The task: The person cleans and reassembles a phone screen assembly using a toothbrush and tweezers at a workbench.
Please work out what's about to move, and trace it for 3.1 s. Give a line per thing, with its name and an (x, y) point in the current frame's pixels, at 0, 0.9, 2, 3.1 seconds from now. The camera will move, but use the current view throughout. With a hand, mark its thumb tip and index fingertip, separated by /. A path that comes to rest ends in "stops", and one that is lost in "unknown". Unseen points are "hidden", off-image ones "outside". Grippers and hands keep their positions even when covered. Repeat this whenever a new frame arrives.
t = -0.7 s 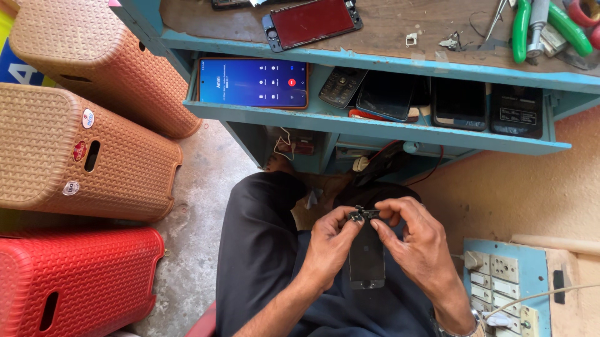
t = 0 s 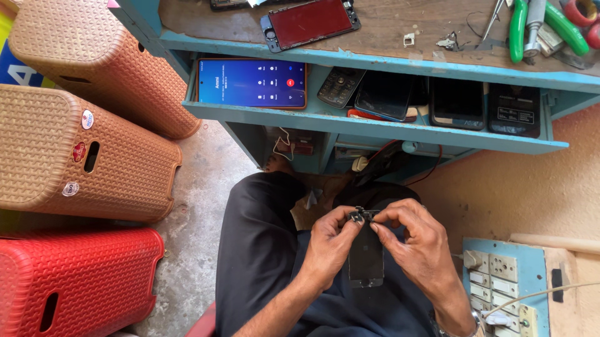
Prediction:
right hand: (374, 228)/(379, 218) (378, 221)/(381, 217) (373, 222)/(370, 206) (382, 224)/(379, 207)

